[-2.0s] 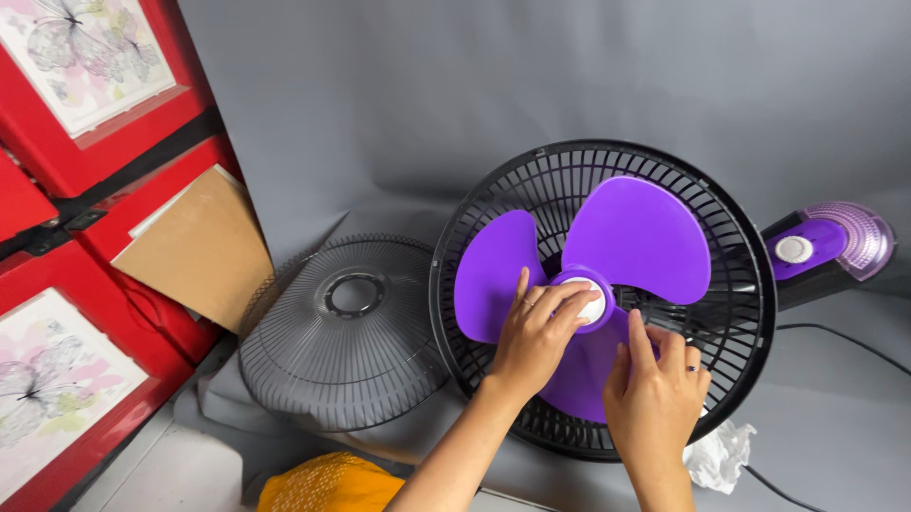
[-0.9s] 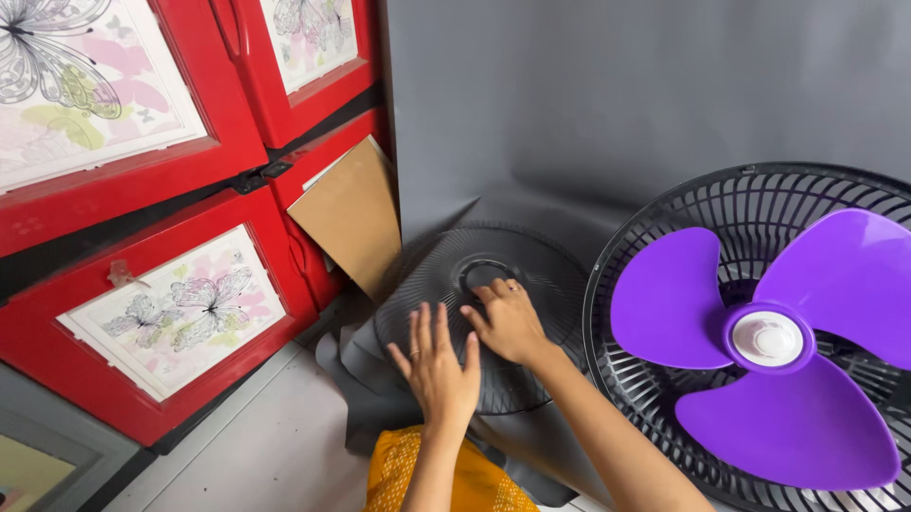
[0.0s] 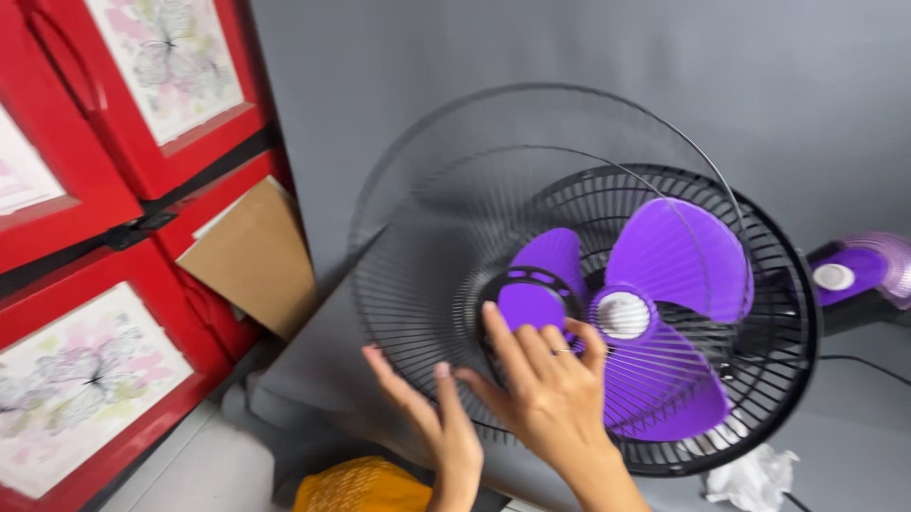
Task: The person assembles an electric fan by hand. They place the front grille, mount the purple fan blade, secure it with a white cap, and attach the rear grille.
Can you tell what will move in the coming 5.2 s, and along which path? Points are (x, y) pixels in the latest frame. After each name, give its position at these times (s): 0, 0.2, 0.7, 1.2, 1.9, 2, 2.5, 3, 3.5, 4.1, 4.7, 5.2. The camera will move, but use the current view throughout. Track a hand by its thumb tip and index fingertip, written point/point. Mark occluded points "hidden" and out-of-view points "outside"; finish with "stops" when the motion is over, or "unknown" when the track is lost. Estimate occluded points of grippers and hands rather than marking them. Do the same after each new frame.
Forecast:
black wire front grille: (544, 277) (632, 300) (649, 309) (645, 312) (642, 313) (639, 313) (637, 320) (637, 317) (638, 314) (639, 316) (648, 318) (648, 309)
left hand: (440, 366)/(370, 351) (521, 365)/(448, 339) (548, 366)/(480, 333) (530, 359)/(475, 328) (478, 285)/(477, 267) (480, 283)/(477, 266) (564, 178)/(557, 173) (581, 168)/(573, 177) (597, 172)/(584, 175) (678, 248)/(625, 169) (749, 317)/(726, 210) (734, 323)/(708, 235)
right hand: (463, 368)/(493, 302) (541, 364)/(583, 308) (571, 356)/(611, 308) (562, 352)/(602, 305) (562, 349)/(600, 307) (563, 349)/(601, 307) (565, 355)/(603, 308) (566, 354)/(602, 309) (565, 352)/(601, 308) (777, 238)/(798, 221) (771, 223)/(780, 214) (818, 370)/(808, 337)

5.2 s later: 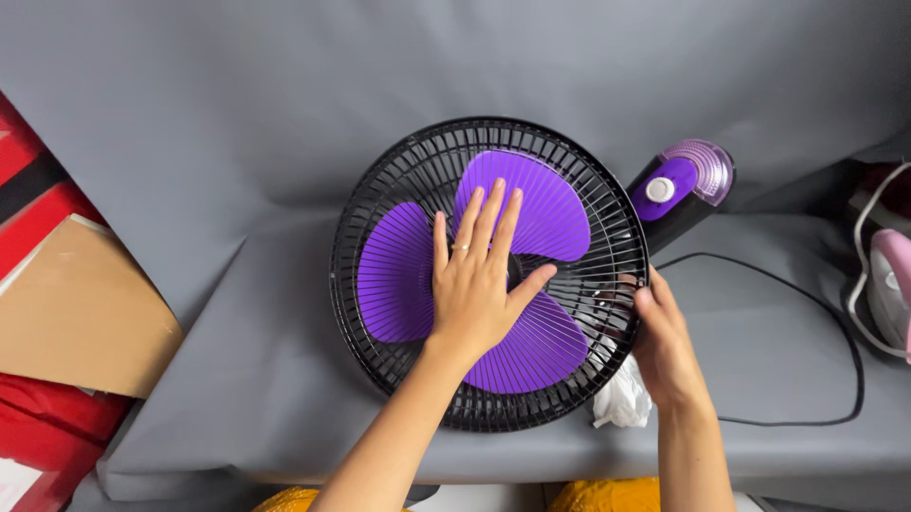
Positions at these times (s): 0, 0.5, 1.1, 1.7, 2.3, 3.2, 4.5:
left hand: (556, 270)/(513, 191) (577, 348)/(514, 249) (552, 344)/(513, 271) (409, 376)/(366, 325) (412, 378)/(363, 329) (396, 366)/(356, 324) (397, 324)/(340, 291)
right hand: (638, 290)/(630, 260) (628, 302)/(622, 269) (615, 328)/(621, 291) (580, 384)/(604, 328) (564, 387)/(594, 331) (556, 374)/(595, 330) (689, 293)/(678, 267)

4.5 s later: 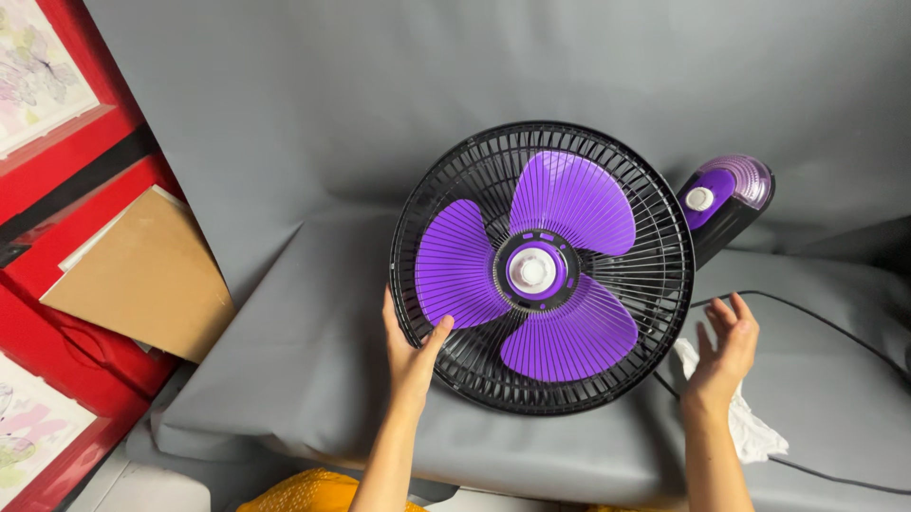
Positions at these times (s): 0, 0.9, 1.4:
left hand: (447, 318)/(397, 282) (451, 312)/(386, 278) (498, 340)/(433, 274)
right hand: (743, 321)/(733, 296) (644, 308)/(714, 270) (641, 344)/(698, 286)

